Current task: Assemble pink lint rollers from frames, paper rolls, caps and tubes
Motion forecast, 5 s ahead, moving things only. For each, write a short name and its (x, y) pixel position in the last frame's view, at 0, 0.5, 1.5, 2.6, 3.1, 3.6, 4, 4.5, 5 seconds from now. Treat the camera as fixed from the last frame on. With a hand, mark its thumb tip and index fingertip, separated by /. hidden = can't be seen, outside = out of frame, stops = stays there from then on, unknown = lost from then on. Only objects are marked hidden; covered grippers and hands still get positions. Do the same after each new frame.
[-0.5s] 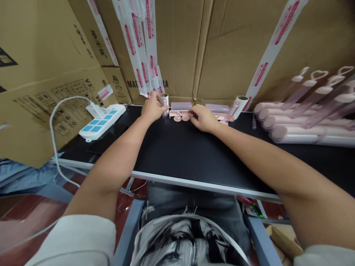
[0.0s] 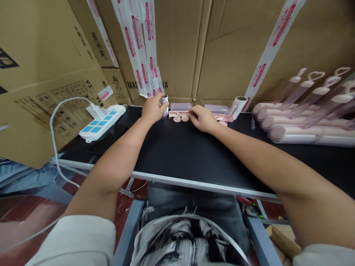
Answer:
translucent purple handle tube: (165, 109) (170, 100) (188, 100) (191, 104) stops
translucent purple handle tube: (231, 112) (231, 112) (231, 112) (231, 112) (231, 112) (236, 105) (242, 104) (208, 120) (199, 123)
left hand: (166, 104)/(165, 97) (169, 91)/(168, 86) (188, 103)/(188, 97) (154, 83)/(153, 77) (176, 96)/(181, 92) (198, 116)/(198, 118) (197, 116)/(200, 113) (214, 129)/(210, 123) (204, 130)/(196, 126)
right hand: (191, 117)/(188, 116) (195, 113)/(190, 112) (195, 113)/(187, 106) (220, 112)/(216, 112) (244, 100)/(243, 96) (228, 106)/(231, 100) (244, 94)/(247, 96) (212, 114)/(210, 113) (213, 117)/(212, 117)

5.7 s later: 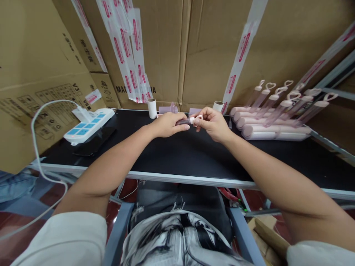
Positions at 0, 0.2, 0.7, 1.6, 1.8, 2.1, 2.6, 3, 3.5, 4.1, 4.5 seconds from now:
translucent purple handle tube: (182, 122) (182, 122) (181, 122) (182, 126) (182, 120) (182, 113) (181, 135) (181, 136) (174, 138) stops
pink heart-loop cap: (195, 120) (194, 120) (194, 121) (190, 125) (193, 120) (194, 127) hidden hidden hidden (160, 138) (160, 138)
white paper roll: (218, 106) (218, 106) (218, 106) (218, 106) (218, 106) (217, 108) (216, 110) (221, 106) (191, 110) (179, 113) (179, 111)
left hand: (189, 128)/(182, 126) (188, 128)/(181, 126) (188, 128)/(181, 127) (186, 131)/(183, 125) (187, 125)/(185, 114) (186, 103)/(178, 103) (184, 142)/(182, 138) (185, 143)/(184, 137) (186, 117)/(182, 107) (173, 102)/(171, 102) (171, 95)/(169, 104)
right hand: (193, 122)/(200, 120) (194, 121)/(199, 120) (190, 124)/(190, 119) (186, 120)/(189, 128) (192, 117)/(192, 123) (207, 104)/(207, 111) (219, 111)/(216, 102) (224, 104)/(224, 100) (198, 109)/(201, 108) (194, 134)/(192, 127) (194, 122)/(202, 124)

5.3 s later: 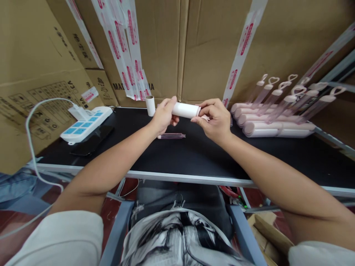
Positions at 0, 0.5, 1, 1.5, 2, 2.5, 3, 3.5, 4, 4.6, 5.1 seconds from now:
white paper roll: (185, 110) (182, 111) (180, 107) (186, 116) (184, 116) (183, 118) (184, 118) (185, 118) (185, 113) (183, 111) (178, 108)
round pink end cap: (199, 112) (187, 127) hidden hidden hidden hidden hidden hidden hidden hidden hidden
round pink end cap: hidden hidden (204, 122) (202, 126) (199, 124) (192, 116) (191, 116) (193, 117) (190, 109) (187, 105) (179, 94)
left hand: (178, 92)/(176, 104) (182, 91)/(182, 102) (188, 114)/(183, 106) (189, 127)/(188, 115) (188, 125)/(186, 116) (187, 127)/(185, 119) (188, 127)/(188, 117) (188, 127)/(189, 117) (185, 120)/(189, 105) (185, 116)/(185, 100) (180, 102)/(177, 92)
right hand: (190, 118)/(198, 117) (186, 130)/(188, 110) (205, 123)/(200, 120) (199, 127)/(197, 123) (198, 127)/(203, 127) (189, 123)/(194, 119) (191, 120)/(192, 118) (192, 116)/(191, 108) (213, 105)/(212, 103) (212, 124)/(210, 119) (209, 111)/(206, 109)

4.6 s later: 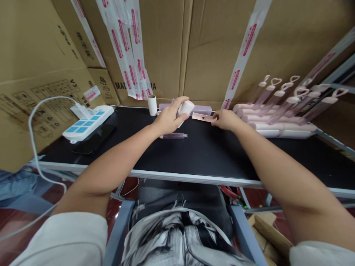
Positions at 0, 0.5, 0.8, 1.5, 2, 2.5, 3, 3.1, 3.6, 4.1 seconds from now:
white paper roll: (185, 111) (181, 108) (183, 110) (189, 117) (190, 118) (191, 120) (190, 120) (190, 120) (188, 116) (183, 108)
round pink end cap: (189, 104) (181, 93) (183, 95) (193, 102) (196, 106) hidden hidden hidden hidden hidden
pink roller frame: (204, 117) (201, 118) (203, 124) (199, 127) (196, 127) (200, 123) (202, 117) (201, 117) (197, 113) (191, 109)
left hand: (187, 116)/(187, 100) (183, 101)/(180, 91) (184, 101)/(183, 96) (195, 111)/(192, 101) (198, 123)/(195, 101) (188, 129)/(200, 109) (186, 126)/(198, 113) (185, 126)/(198, 113) (185, 124)/(194, 107) (185, 117)/(185, 96)
right hand: (213, 124)/(212, 119) (211, 111)/(208, 109) (206, 104)/(201, 104) (200, 106)/(197, 110) (197, 109)/(195, 112) (198, 117)/(199, 117) (194, 124)/(201, 116) (194, 123)/(200, 116) (191, 124)/(194, 111) (203, 111)/(203, 105)

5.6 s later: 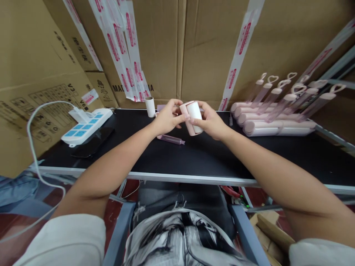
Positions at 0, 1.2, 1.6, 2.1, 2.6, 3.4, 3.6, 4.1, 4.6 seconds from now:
translucent purple handle tube: (172, 140) (188, 120) (184, 121) (183, 121) (186, 119) (178, 124) (179, 122) (180, 120) (175, 117)
white paper roll: (195, 117) (207, 114) (205, 116) (204, 114) (204, 114) (202, 118) (202, 117) (201, 116) (192, 115)
pink roller frame: (187, 119) (198, 117) (196, 119) (195, 118) (197, 117) (192, 122) (192, 121) (191, 118) (183, 116)
translucent purple roller cover: (193, 108) (193, 108) (193, 108) (193, 108) hidden hidden hidden hidden (203, 113)
left hand: (188, 117)/(183, 108) (190, 124)/(187, 128) (186, 124)/(185, 127) (185, 123)/(184, 126) (188, 124)/(185, 128) (185, 127)/(187, 129) (186, 127)/(187, 127) (187, 125)/(184, 127) (180, 122)/(173, 125)
right hand: (190, 120)/(192, 104) (198, 110)/(198, 110) (193, 112)/(197, 112) (192, 113)/(197, 110) (196, 109)/(197, 113) (190, 117)/(194, 114) (191, 116)/(194, 112) (204, 105)/(193, 107) (202, 119)/(202, 107)

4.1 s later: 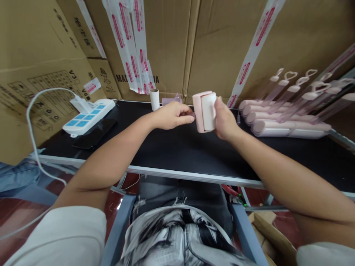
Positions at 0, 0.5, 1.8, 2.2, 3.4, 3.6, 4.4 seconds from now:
translucent purple handle tube: (190, 114) (181, 111) (182, 109) (183, 112) (340, 122) outside hidden
white paper roll: (209, 112) (199, 110) (199, 108) (200, 112) (305, 142) (324, 148) hidden
pink roller frame: (199, 113) (189, 111) (190, 111) (191, 113) (300, 139) (320, 144) hidden
translucent purple roller cover: hidden (210, 109) (208, 106) (201, 111) (300, 147) (317, 153) hidden
left hand: (193, 120)/(190, 122) (186, 117)/(178, 120) (188, 116)/(180, 120) (189, 119)/(182, 122) (186, 97)/(182, 105) (183, 97)/(179, 101) (166, 85)/(167, 88)
right hand: (215, 99)/(201, 102) (208, 115)/(209, 103) (207, 115)/(206, 93) (199, 121)/(198, 96) unknown

